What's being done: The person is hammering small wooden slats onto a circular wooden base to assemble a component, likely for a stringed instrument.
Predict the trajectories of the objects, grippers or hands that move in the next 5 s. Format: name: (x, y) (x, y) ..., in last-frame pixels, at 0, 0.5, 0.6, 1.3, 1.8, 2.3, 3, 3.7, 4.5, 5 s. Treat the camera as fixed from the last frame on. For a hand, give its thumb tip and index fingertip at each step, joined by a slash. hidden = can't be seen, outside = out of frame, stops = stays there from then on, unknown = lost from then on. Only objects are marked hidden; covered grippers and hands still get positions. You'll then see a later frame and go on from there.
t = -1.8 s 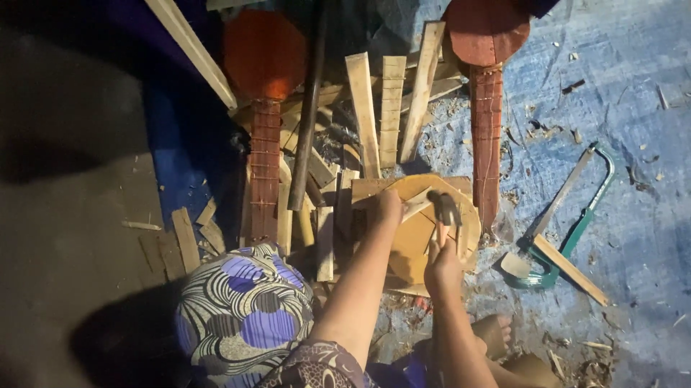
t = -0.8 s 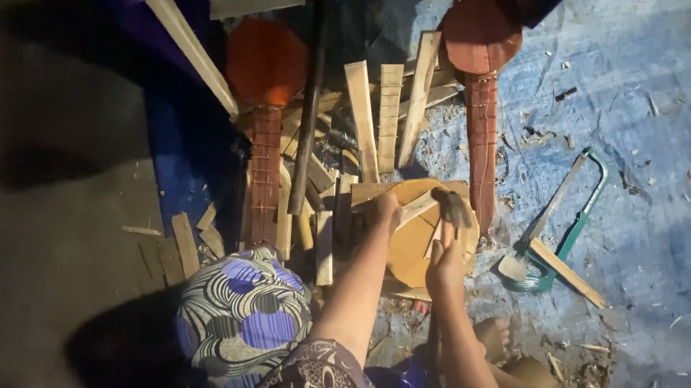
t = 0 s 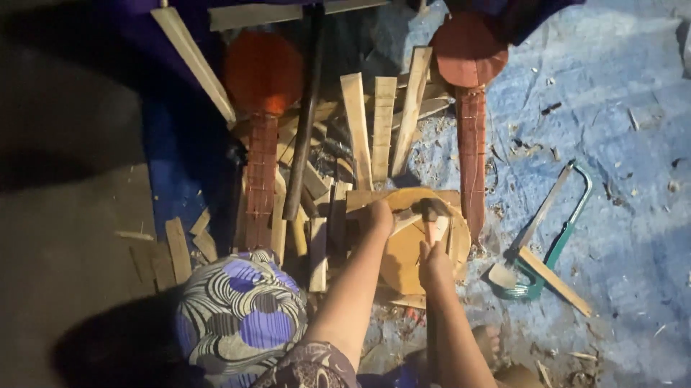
claw hammer: (434, 233) (446, 228) (450, 228) (441, 239) stops
long pale wooden slat: (405, 221) (407, 210) (405, 204) (404, 213) (406, 212) (406, 212) (407, 210) (408, 208) stops
left hand: (389, 204)/(385, 212) (392, 208)/(388, 208) (389, 204)/(386, 204) (389, 198)/(396, 193) (397, 204)/(398, 201) (395, 211)/(399, 208) (396, 212)/(400, 214) (400, 214)/(399, 211) stops
right hand: (420, 240)/(430, 245) (427, 239)/(440, 242) (433, 239)/(451, 224) (434, 244)/(427, 255) (436, 244)/(429, 253) (438, 243)/(432, 253) (435, 244)/(430, 254) (430, 245)/(427, 256) (436, 244)/(431, 255) (435, 245)/(431, 255)

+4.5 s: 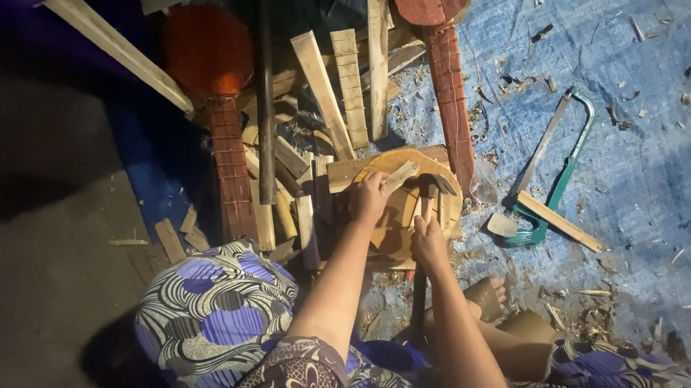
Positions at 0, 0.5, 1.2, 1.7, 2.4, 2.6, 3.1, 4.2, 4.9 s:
claw hammer: (426, 209) (426, 207) (406, 203) (427, 197) (414, 199) (409, 205) (410, 206) (422, 206) (413, 207)
long pale wooden slat: (394, 181) (394, 180) (390, 182) (394, 181) (390, 184) (394, 183) (393, 186) (390, 188) (386, 195)
left hand: (384, 187)/(388, 182) (383, 186)/(383, 183) (386, 180)/(377, 171) (388, 184)/(390, 182) (385, 182)/(386, 185) (385, 183)/(385, 187) (389, 182)/(387, 187) (380, 196)/(379, 190) (370, 200)/(375, 192)
right hand: (422, 215)/(418, 226) (421, 216)/(418, 227) (403, 211)/(403, 226) (428, 207)/(417, 218) (414, 210)/(411, 224) (404, 213)/(409, 226) (405, 214)/(410, 226) (413, 213)/(417, 222) (405, 218)/(413, 225)

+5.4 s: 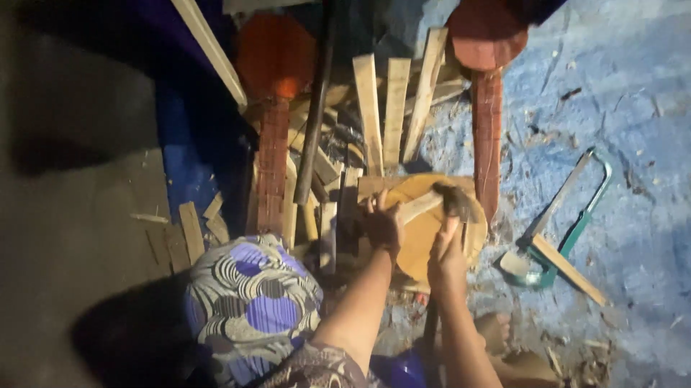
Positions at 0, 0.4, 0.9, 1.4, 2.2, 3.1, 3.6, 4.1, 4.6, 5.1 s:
claw hammer: (450, 228) (440, 221) (428, 227) (475, 266) (448, 230) (479, 247) (503, 276) (480, 288) (458, 309) (458, 309)
round wooden base: (431, 228) (431, 228) (422, 226) (423, 223) (442, 225) (425, 220) (422, 217) (427, 211) (428, 210) (417, 255)
long pale wooden slat: (416, 207) (414, 211) (405, 209) (407, 208) (427, 213) (402, 211) (402, 210) (390, 222) (377, 234) (364, 247)
clear plastic bag of nails: (502, 219) (502, 219) (502, 219) (502, 219) (502, 219) (502, 219) (502, 219) (502, 219) (496, 225) (503, 196)
left hand: (398, 205)/(391, 198) (398, 209)/(398, 197) (362, 198)/(362, 193) (379, 203)/(373, 201) (387, 211)/(380, 216) (379, 197)/(368, 202) (385, 197)/(364, 181) (432, 223)/(405, 182) (428, 227)/(399, 185) (438, 210)/(415, 187)
right hand: (435, 232)/(434, 244) (426, 230)/(432, 241) (420, 234)/(429, 243) (466, 260)/(460, 266) (437, 237)/(435, 244) (470, 251)/(464, 256) (484, 268)/(482, 277) (471, 288)/(480, 298) (473, 227)/(475, 218) (512, 205)/(527, 193)

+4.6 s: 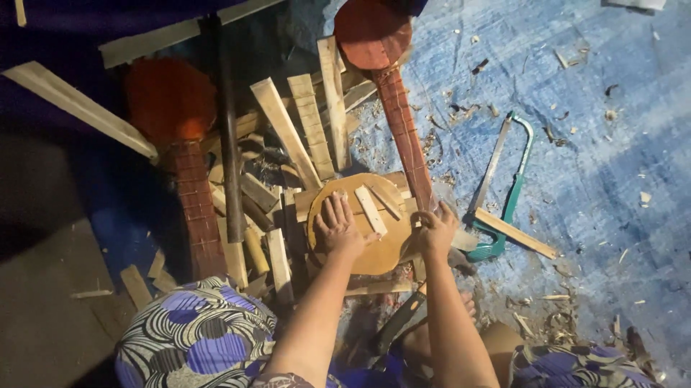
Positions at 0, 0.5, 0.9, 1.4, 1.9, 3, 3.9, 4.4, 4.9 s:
round wooden base: (362, 223) (347, 263) stops
long pale wooden slat: (302, 267) (293, 283) stops
clear plastic bag of nails: (443, 213) (438, 189) (394, 262) (369, 234) (342, 192) (323, 182) (329, 186) (332, 187) (328, 196)
left hand: (379, 234)/(342, 200) (379, 216)/(352, 201) (358, 229)/(391, 217) (355, 219)/(351, 188) (324, 191)/(321, 170) (312, 178)/(310, 170) (338, 189)/(334, 192) (345, 192)/(343, 189) (347, 198)/(345, 201)
right hand: (424, 220)/(422, 211) (450, 192)/(460, 177) (474, 264)/(456, 224) (479, 222)/(465, 204) (404, 166)/(409, 153) (354, 212)/(356, 205) (387, 192)/(367, 174) (377, 200)/(370, 178) (369, 206)/(363, 188)

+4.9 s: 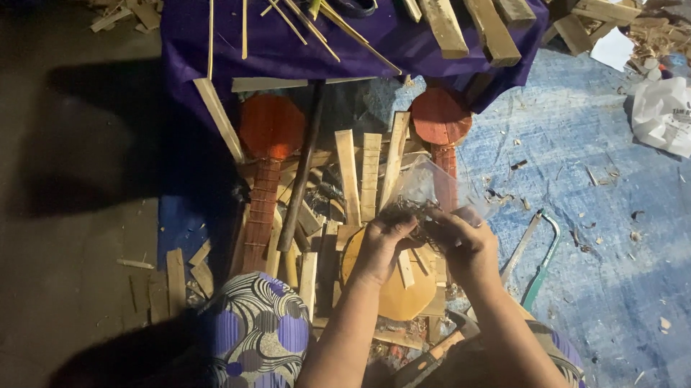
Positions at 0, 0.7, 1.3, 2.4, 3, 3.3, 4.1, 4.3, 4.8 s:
clear plastic bag of nails: (424, 200) (425, 201) (428, 202) (434, 203) (432, 208) (463, 230) hidden hidden hidden
left hand: (413, 217)/(409, 220) (409, 211)/(403, 217) (410, 209)/(406, 216) (419, 217)/(427, 220) (419, 219)/(425, 226) (450, 235)/(457, 255) (407, 237)/(410, 242) (402, 232)/(411, 236) (398, 229)/(404, 235)
right hand: (428, 229)/(430, 212) (451, 210)/(441, 212) (431, 225)/(425, 213) (458, 204)/(455, 204) (491, 206)/(489, 207) (510, 219)/(510, 217) (447, 247)/(449, 245) (429, 237)/(426, 236) (425, 240)/(425, 239)

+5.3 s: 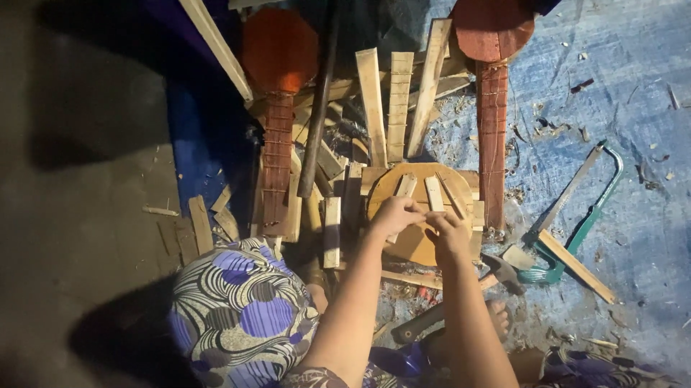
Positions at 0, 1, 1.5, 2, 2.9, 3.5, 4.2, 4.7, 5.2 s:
claw hammer: (443, 310) (475, 284) (478, 286) (509, 276) (431, 242) (415, 238) (412, 237) (418, 236) (418, 234)
left hand: (424, 218)/(422, 213) (393, 204)/(392, 201) (393, 212)/(394, 213) (393, 212)/(393, 213) (399, 221)/(398, 222) (394, 218)/(394, 221) (396, 219)/(397, 221) (397, 218)/(396, 222) (388, 219)/(392, 222)
right hand: (430, 215)/(433, 216) (469, 265)/(487, 272) (466, 281)/(499, 276) (500, 270)/(502, 272) (427, 252)/(423, 252) (409, 252)/(417, 223) stops

